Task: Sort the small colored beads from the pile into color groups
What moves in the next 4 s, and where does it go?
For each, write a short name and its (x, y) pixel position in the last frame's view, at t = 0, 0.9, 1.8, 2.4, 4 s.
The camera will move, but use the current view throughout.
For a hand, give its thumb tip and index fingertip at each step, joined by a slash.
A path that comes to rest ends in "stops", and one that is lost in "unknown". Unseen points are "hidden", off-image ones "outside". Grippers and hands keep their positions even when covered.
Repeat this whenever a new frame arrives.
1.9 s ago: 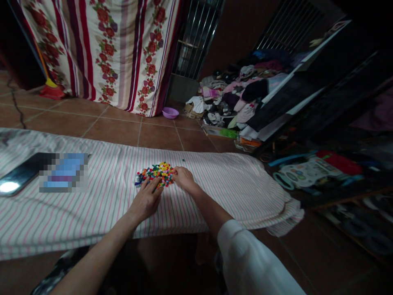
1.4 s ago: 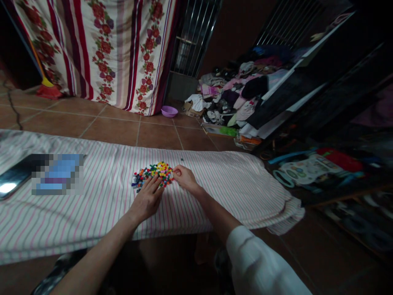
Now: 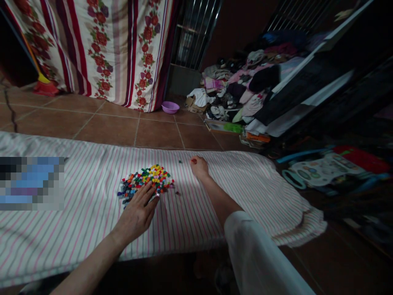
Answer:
pink bead: hidden hidden (172, 175) (194, 173) (205, 162)
left hand: (152, 205)/(159, 198) (146, 200)/(152, 196) (138, 201)/(144, 196) (157, 201)/(163, 197) (158, 203)/(163, 199)
right hand: (193, 162)/(191, 162) (168, 170)/(167, 172) (169, 177)/(168, 177) (195, 175)/(193, 174) (206, 163)/(204, 162)

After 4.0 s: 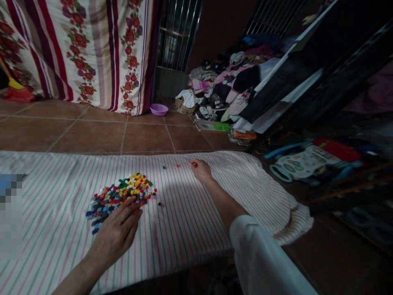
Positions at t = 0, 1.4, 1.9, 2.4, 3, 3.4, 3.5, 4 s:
right hand: (192, 166)/(191, 165) (195, 264)/(187, 243) unknown

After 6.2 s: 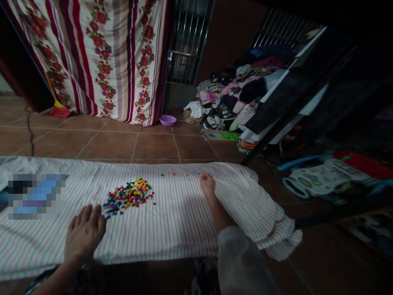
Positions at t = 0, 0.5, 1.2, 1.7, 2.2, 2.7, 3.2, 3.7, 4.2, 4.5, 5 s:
red bead: hidden hidden hidden hidden hidden hidden hidden hidden (127, 195) (141, 191) (162, 188)
right hand: (203, 177)/(200, 175) (172, 200)/(173, 205) (135, 216)/(130, 210) (131, 208)/(131, 203) (126, 209)/(129, 206) (131, 205)/(131, 201) (130, 200)/(130, 195) (131, 196)/(131, 195) (130, 195)/(131, 196) (144, 192)/(143, 189) (164, 190)/(162, 188)

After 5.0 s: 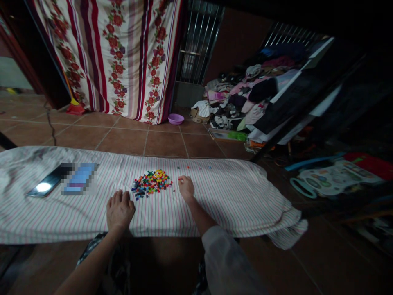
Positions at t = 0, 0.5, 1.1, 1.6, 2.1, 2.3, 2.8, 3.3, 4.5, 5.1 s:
dark brown bead: (174, 190) (174, 190) (174, 190) (174, 190) (174, 191) (174, 191) (190, 185) (198, 180) (193, 182) (193, 181)
right hand: (181, 182)/(178, 180) (181, 181)/(179, 180) (181, 182)/(179, 180) (183, 184)/(180, 179) (178, 191)/(174, 189) (176, 193)/(173, 191) (191, 187)/(188, 185) (199, 184)/(195, 182) (195, 184)/(189, 180) (195, 184)/(190, 179)

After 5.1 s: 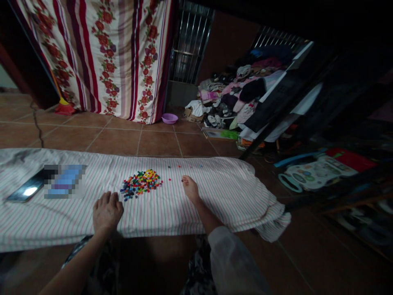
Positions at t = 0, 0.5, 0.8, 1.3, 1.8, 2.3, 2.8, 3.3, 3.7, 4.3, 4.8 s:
right hand: (186, 183)/(181, 178) (179, 182)/(175, 180) (166, 183)/(162, 182) (159, 182)/(156, 180) (157, 179)/(155, 180) (156, 182)/(152, 184) (154, 185)/(152, 184) (151, 186)/(151, 185) (156, 181)/(153, 182) stops

